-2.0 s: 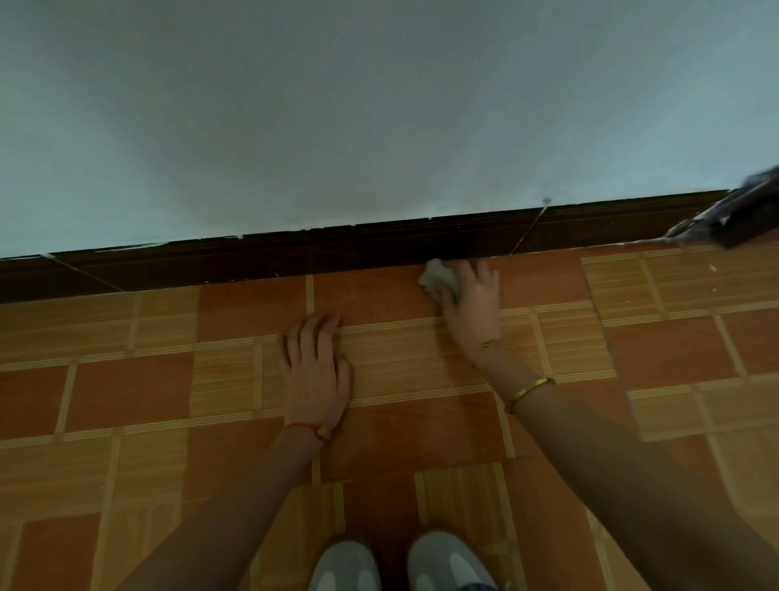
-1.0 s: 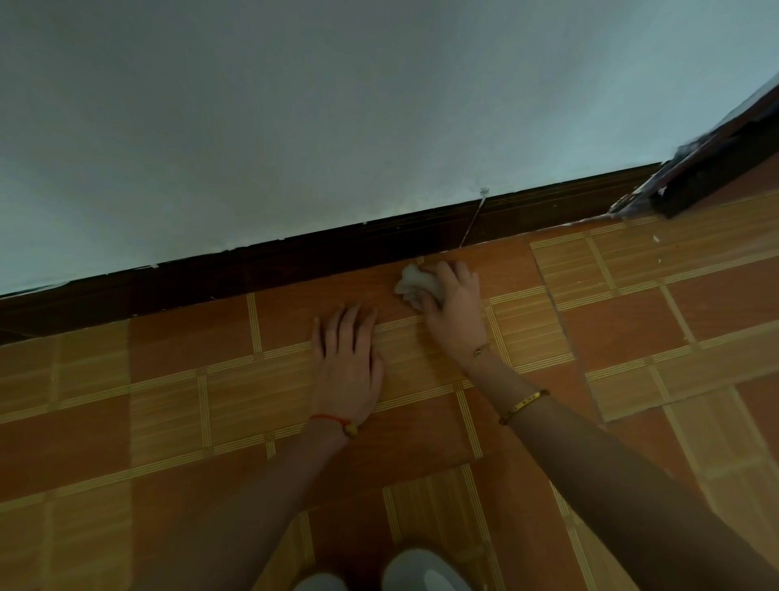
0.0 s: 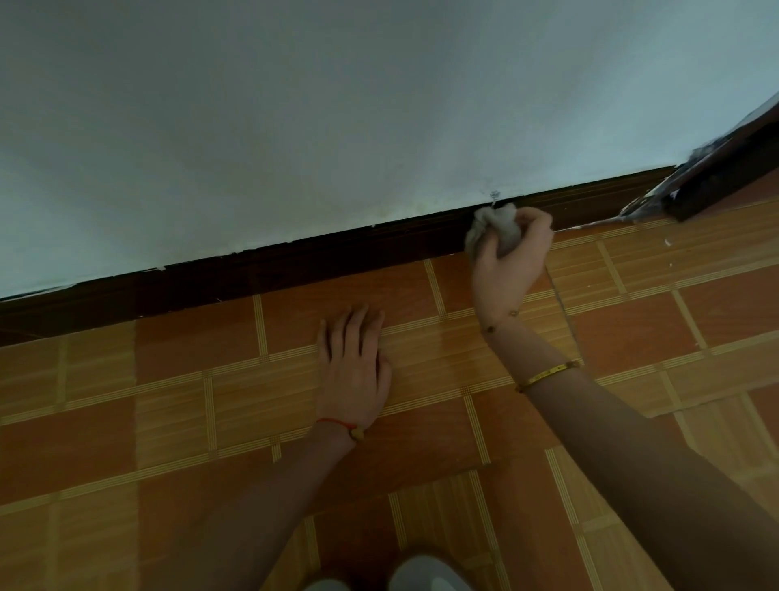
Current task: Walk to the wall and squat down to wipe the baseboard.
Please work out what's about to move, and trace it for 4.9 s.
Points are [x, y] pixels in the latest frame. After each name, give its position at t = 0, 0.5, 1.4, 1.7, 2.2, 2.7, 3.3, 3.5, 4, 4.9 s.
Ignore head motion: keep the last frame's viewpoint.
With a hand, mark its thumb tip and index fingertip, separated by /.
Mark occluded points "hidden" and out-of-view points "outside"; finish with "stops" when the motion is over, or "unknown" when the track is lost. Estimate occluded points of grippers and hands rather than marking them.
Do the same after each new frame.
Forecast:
crumpled gray cleaning cloth: [494, 230] [490, 239] [456, 237] [438, 238] [463, 234] [485, 230] [519, 225] [495, 231] [531, 223] [531, 229]
left hand: [380, 350]/[376, 316] [380, 350]/[376, 316] [381, 350]/[377, 316] [381, 351]/[376, 315] [389, 351]/[380, 320] [392, 340]/[386, 309] [392, 341]/[386, 309] [393, 341]/[387, 309] [395, 341]/[388, 309] [398, 345]/[389, 311]
right hand: [492, 230]/[512, 215] [491, 244]/[506, 226] [455, 231]/[470, 220] [439, 230]/[452, 219] [463, 230]/[479, 218] [486, 230]/[503, 214] [520, 230]/[535, 210] [501, 238]/[513, 215] [532, 235]/[547, 207] [536, 237]/[548, 214]

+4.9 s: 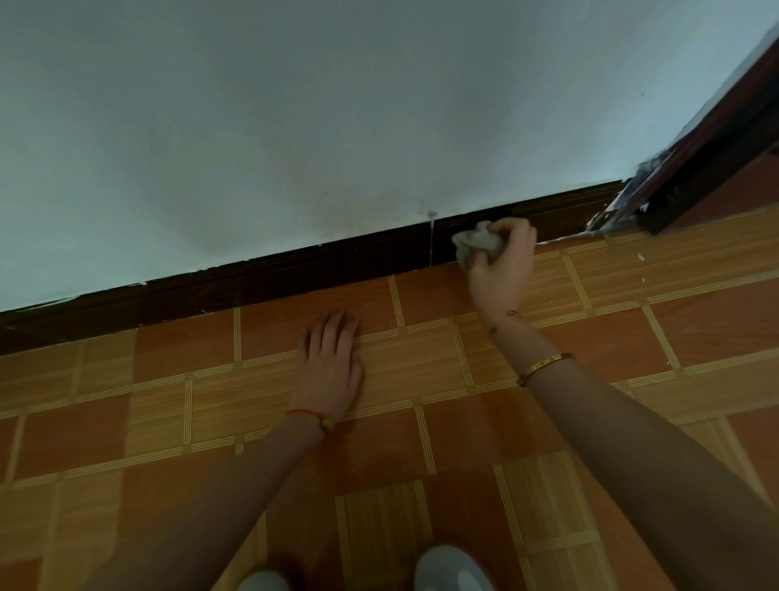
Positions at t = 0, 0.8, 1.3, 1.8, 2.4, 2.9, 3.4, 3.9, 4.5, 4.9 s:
crumpled gray cleaning cloth: [478, 245] [507, 230] [560, 224] [542, 248] [456, 273] [449, 272] [465, 268] [365, 296] [396, 281] [393, 285]
left hand: [355, 354]/[353, 324] [354, 357]/[351, 327] [356, 359]/[351, 326] [354, 358]/[352, 325] [352, 355]/[351, 324] [316, 355]/[312, 325] [318, 355]/[312, 326] [317, 356]/[313, 325] [295, 363]/[290, 334] [293, 366]/[287, 337]
right hand: [485, 252]/[493, 230] [514, 240]/[523, 215] [561, 235]/[575, 208] [549, 257]/[556, 235] [465, 279]/[466, 258] [455, 279]/[464, 260] [471, 272]/[480, 254] [377, 303]/[371, 279] [402, 290]/[406, 268] [401, 290]/[403, 271]

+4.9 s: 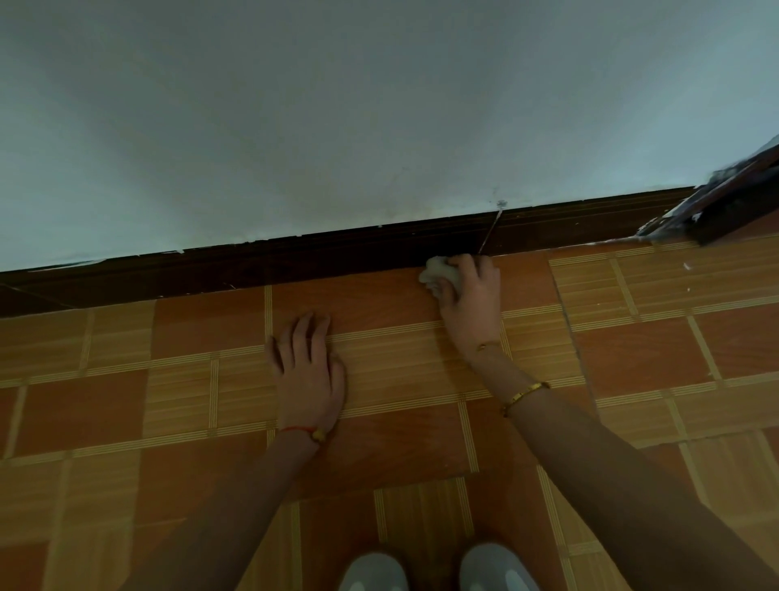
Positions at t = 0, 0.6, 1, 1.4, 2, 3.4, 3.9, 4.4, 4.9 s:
crumpled gray cleaning cloth: [441, 275] [345, 292] [446, 274] [410, 278] [567, 250] [539, 238] [495, 246] [599, 242] [544, 263]
left hand: [331, 353]/[323, 322] [331, 354]/[322, 321] [331, 352]/[322, 319] [333, 352]/[322, 320] [334, 353]/[322, 322] [384, 342]/[377, 311] stops
right hand: [450, 282]/[453, 262] [361, 299]/[352, 275] [453, 280]/[458, 261] [421, 286]/[419, 265] [572, 258]/[589, 245] [544, 247]/[564, 222] [492, 253]/[509, 225] [607, 259]/[620, 231] [553, 271]/[558, 247]

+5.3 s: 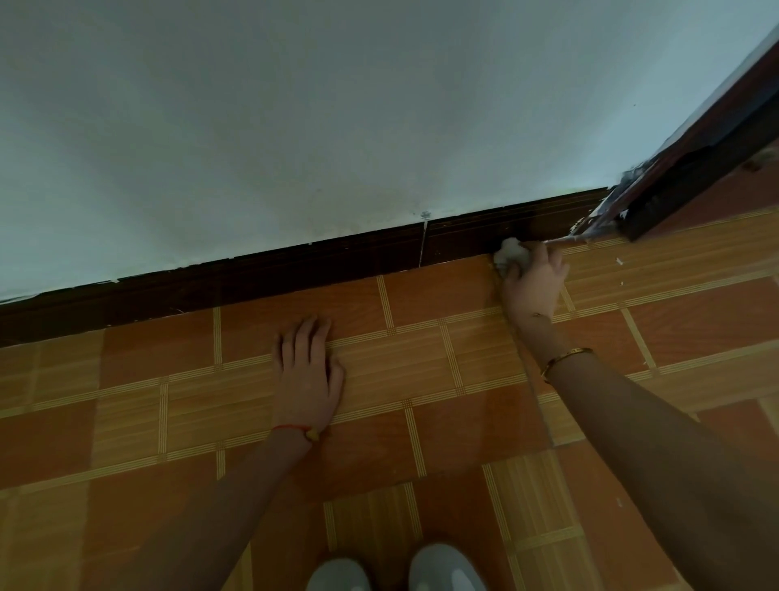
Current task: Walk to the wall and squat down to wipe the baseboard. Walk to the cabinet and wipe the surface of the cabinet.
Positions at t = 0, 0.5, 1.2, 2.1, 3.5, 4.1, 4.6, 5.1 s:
crumpled gray cleaning cloth: [512, 257] [440, 295] hidden hidden hidden hidden hidden hidden
right hand: [520, 267]/[531, 247] [444, 301]/[444, 280] unknown

